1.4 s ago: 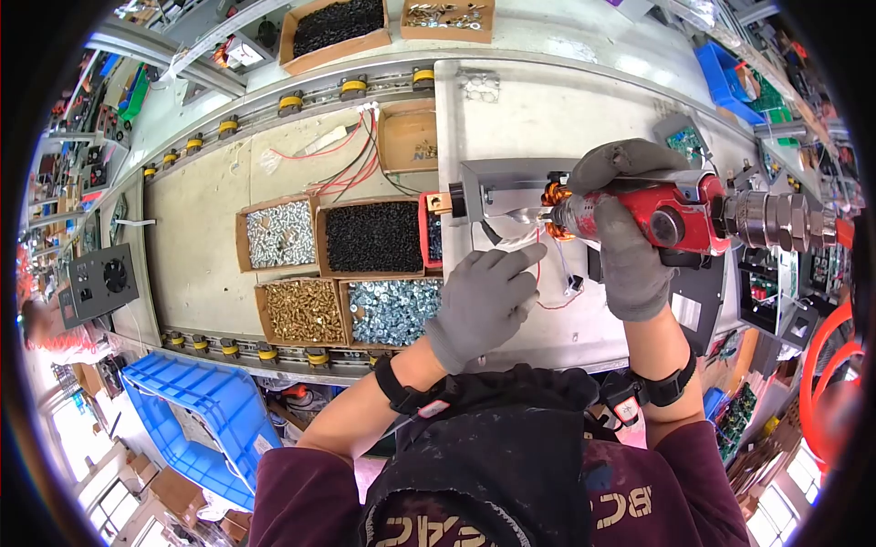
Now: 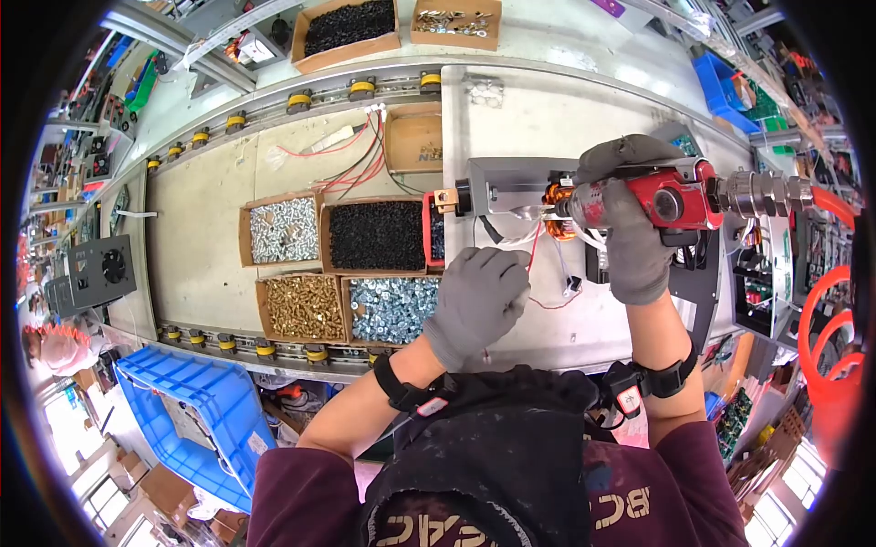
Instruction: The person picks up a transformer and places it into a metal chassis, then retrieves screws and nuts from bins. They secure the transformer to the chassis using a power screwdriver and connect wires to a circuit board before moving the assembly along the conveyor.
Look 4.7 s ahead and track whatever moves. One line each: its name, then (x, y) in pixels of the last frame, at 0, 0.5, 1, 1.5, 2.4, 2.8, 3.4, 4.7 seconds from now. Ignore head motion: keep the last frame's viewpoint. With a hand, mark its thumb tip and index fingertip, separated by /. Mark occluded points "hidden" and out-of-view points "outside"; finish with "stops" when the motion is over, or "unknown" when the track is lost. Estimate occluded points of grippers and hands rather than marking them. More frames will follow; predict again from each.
red pneumatic screwdriver: (652, 201) (636, 182) (694, 392) (658, 407) hidden hidden hidden hidden
silver pneumatic wrench with long shaft: hidden hidden hidden hidden hidden (824, 165) (797, 319) (681, 192)
left hand: (522, 290)/(517, 285) (519, 291)/(510, 282) (527, 233)/(531, 235) (528, 234)/(532, 244) (505, 218)/(495, 147) (527, 203)/(524, 124) (712, 358)/(725, 276) (498, 230)/(463, 164)
right hand: (598, 183)/(621, 147) (566, 177)/(577, 145) (657, 394)/(680, 366) (651, 405)/(667, 401) unknown

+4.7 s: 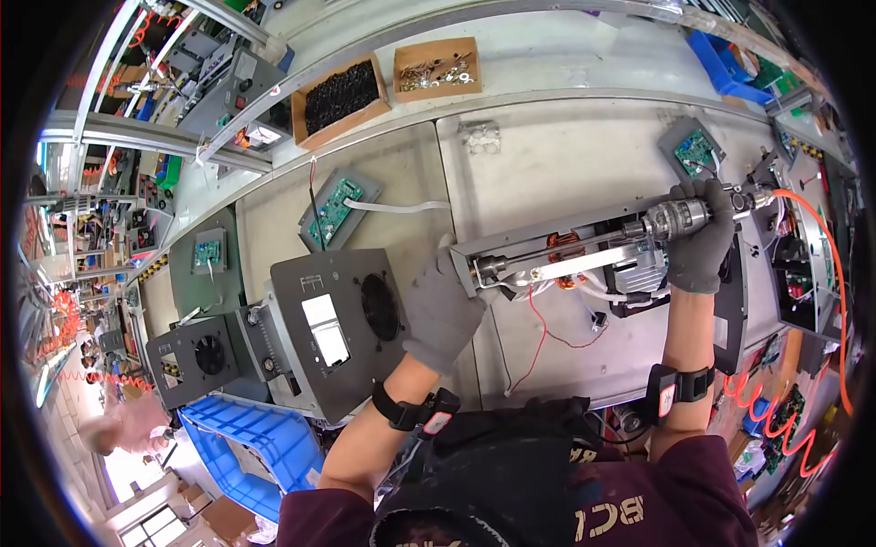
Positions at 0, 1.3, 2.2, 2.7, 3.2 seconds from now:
dark metal chassis with copper coil: (595, 263) (595, 263) (595, 263) (623, 271) (595, 340)
left hand: (493, 291)/(448, 237) (492, 281)/(454, 237) (486, 283)/(460, 241) (502, 289)/(462, 239) (478, 358)/(449, 330)

